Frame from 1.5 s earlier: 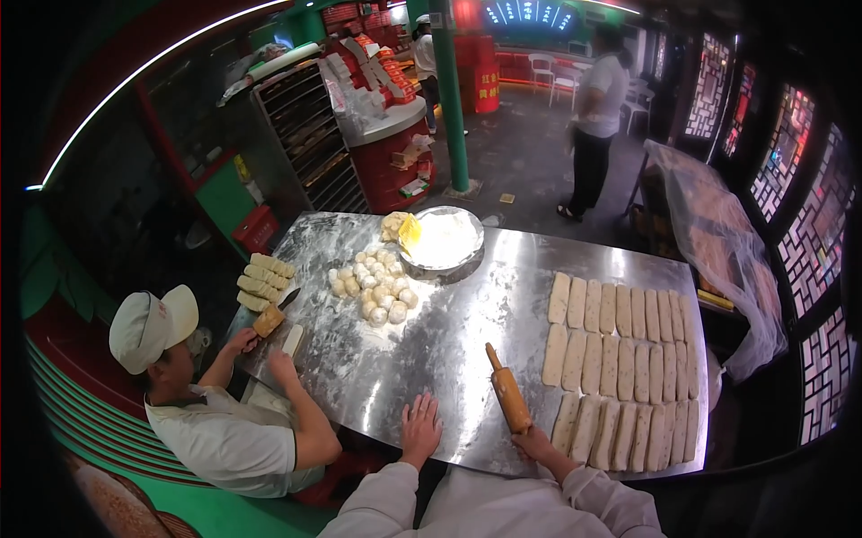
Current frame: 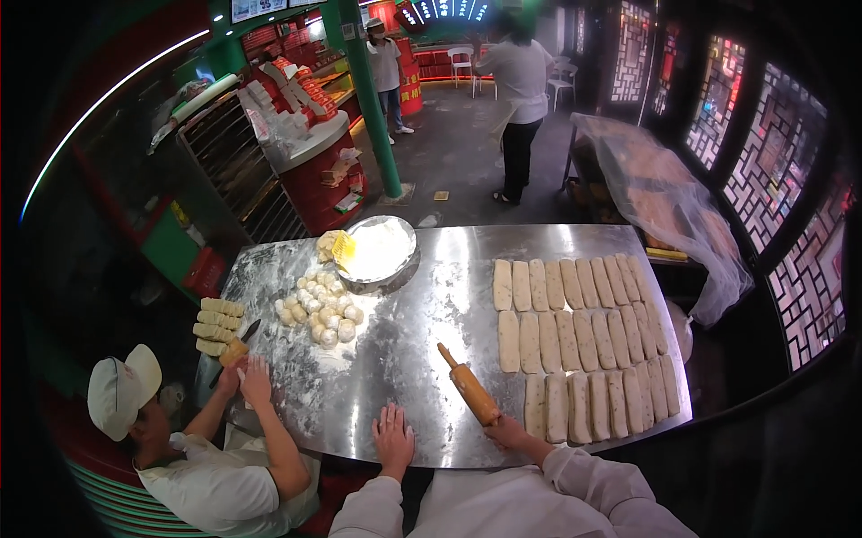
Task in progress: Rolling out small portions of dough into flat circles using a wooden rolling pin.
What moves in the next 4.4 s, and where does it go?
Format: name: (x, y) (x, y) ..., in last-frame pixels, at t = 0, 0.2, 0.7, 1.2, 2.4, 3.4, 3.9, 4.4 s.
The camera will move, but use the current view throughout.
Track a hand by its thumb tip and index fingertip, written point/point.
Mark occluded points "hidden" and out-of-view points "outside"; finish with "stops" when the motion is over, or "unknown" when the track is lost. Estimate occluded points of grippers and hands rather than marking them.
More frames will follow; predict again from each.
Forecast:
long wooden rolling pin: (473, 393) (474, 393) (473, 395) (468, 393) (454, 396) (452, 394) (459, 399) (454, 404)
right hand: (483, 430)/(491, 433) (484, 431)/(492, 433) (486, 432)/(498, 425) (484, 424)/(491, 411) (540, 98)/(567, 63) (457, 422)/(471, 391) (471, 433)/(487, 409) (448, 426)/(467, 420)

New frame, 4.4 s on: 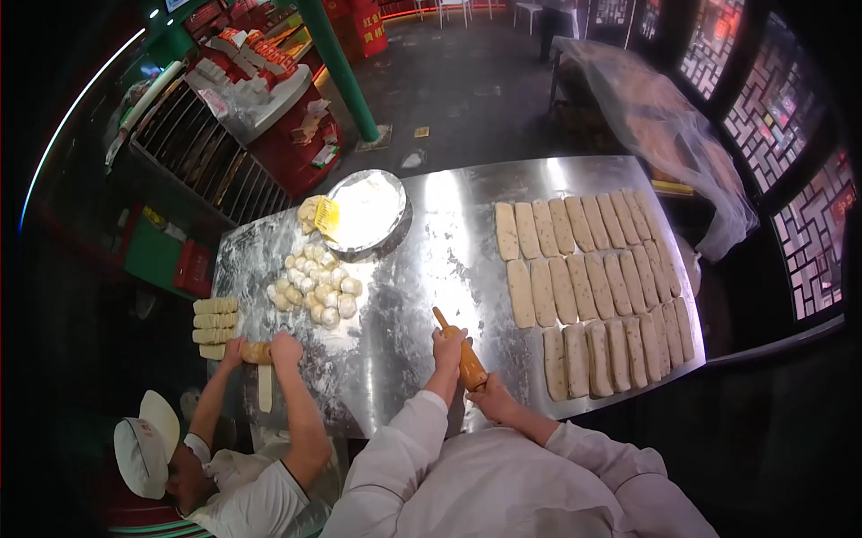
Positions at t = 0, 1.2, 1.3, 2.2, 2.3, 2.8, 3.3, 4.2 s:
long wooden rolling pin: (467, 363) (468, 355) (470, 355) (483, 323) (482, 323) (492, 320) (502, 320) (508, 321)
small round dough portion: (347, 308) (347, 308) (347, 308) (347, 308) (347, 308) (347, 308) (347, 308) (358, 353)
left hand: (466, 331)/(448, 326) (445, 319)/(439, 321) (448, 318)/(449, 319) (495, 382)/(495, 366) (509, 398)/(513, 377) (482, 385)/(479, 360) (389, 364)/(373, 344) (375, 357)/(362, 347)
right hand: (467, 393)/(485, 382) (461, 387)/(470, 390) (464, 388)/(473, 390) (502, 357)/(506, 350) (505, 364)/(508, 364) (514, 358)/(521, 361) stops

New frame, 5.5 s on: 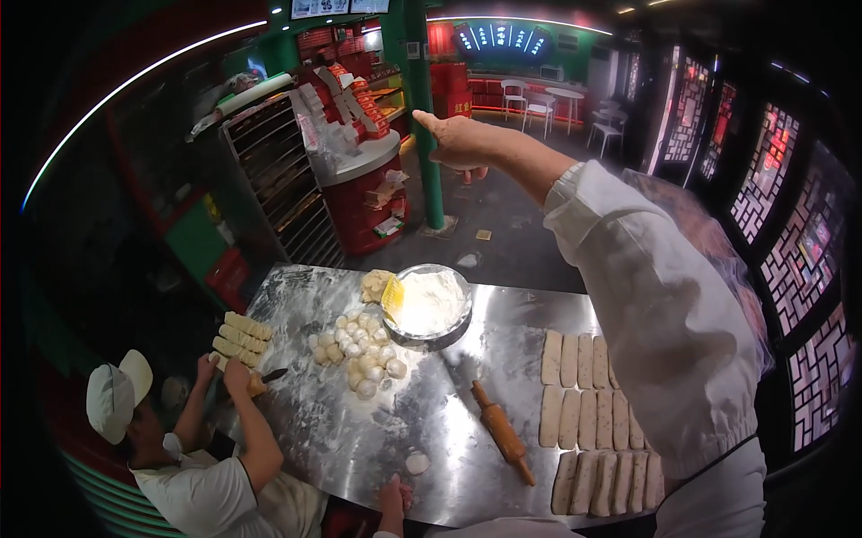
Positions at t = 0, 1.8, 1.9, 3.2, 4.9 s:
long wooden rolling pin: (502, 433) (502, 433) (502, 433) (492, 438) (526, 442)
left hand: (394, 475)/(407, 490) (401, 477)/(415, 493) (401, 475)/(415, 491) (387, 472)/(398, 481) (306, 351)/(268, 316)
right hand: (439, 156)/(421, 110) (401, 122)/(392, 92) (394, 117)/(386, 84) (505, 467)/(514, 448) (541, 483)/(550, 484)

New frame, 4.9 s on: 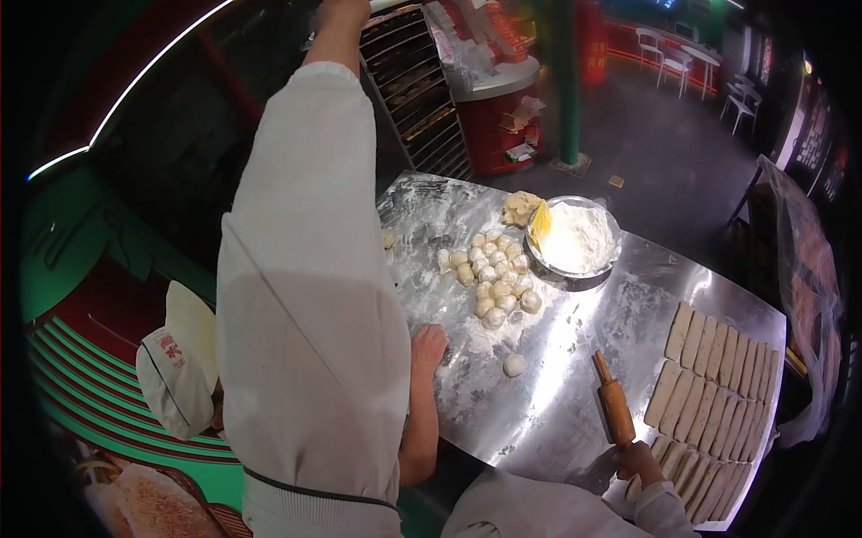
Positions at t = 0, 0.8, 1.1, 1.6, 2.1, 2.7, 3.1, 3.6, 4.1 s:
long wooden rolling pin: (616, 410) (592, 408) (591, 407) (593, 406) (589, 413) (607, 415) (607, 414) (600, 416) (595, 425)
small round dough portion: (515, 364) (489, 347) (488, 372) (517, 392) (515, 415) (534, 400) (500, 340) (543, 431) (530, 444)
left hand: (435, 282)/(392, 234) (513, 360)/(510, 337) (503, 395)/(500, 367) (522, 404)/(527, 387) (528, 426)/(524, 408) (539, 409)/(540, 395) (513, 351)/(509, 336) (552, 444)/(557, 424) (568, 442)/(573, 412)
right hand: (615, 458)/(623, 461) (598, 453)/(604, 456) (601, 452)/(603, 459) (603, 450)/(604, 454) (596, 458)/(602, 463) (607, 459)/(613, 469) stops

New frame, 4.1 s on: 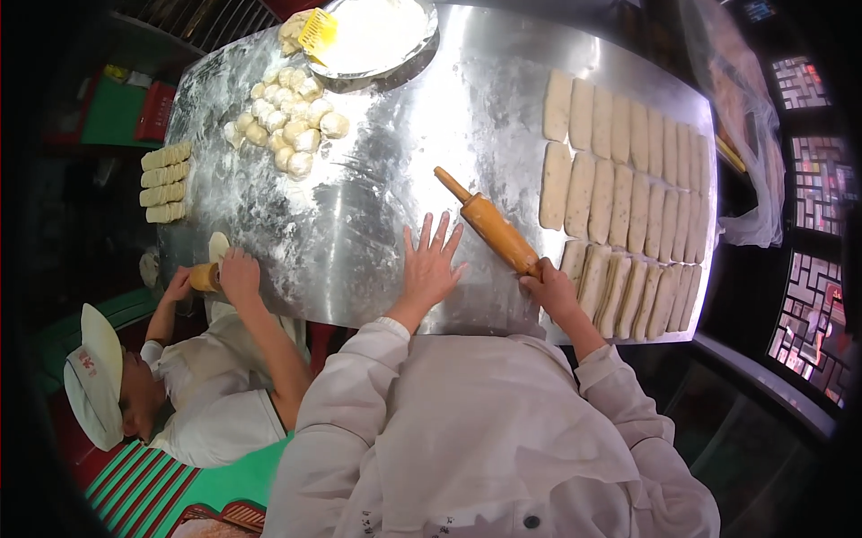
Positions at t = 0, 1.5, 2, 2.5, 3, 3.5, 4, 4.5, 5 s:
long wooden rolling pin: (500, 234) (454, 286) (523, 233) (509, 238) (496, 242) stops
small round dough portion: (430, 273) (437, 249) (356, 187) (434, 269) (372, 265) (307, 235) (327, 248) (356, 251) (341, 166)
left hand: (466, 264)/(459, 226) (434, 246)/(424, 218) (358, 189)/(352, 188) (418, 262)/(407, 257) (359, 264)/(356, 260) (326, 261)/(318, 253) (345, 267)/(338, 263) (374, 278)/(365, 270) (363, 185)/(356, 176)
right hand: (520, 281)/(532, 280) (494, 272)/(503, 281) (562, 260)/(555, 279) (556, 259)/(547, 282) (540, 260)/(535, 283) (532, 271)/(536, 255) (532, 269)/(537, 268) (532, 276)/(539, 260) (534, 260)/(538, 275)

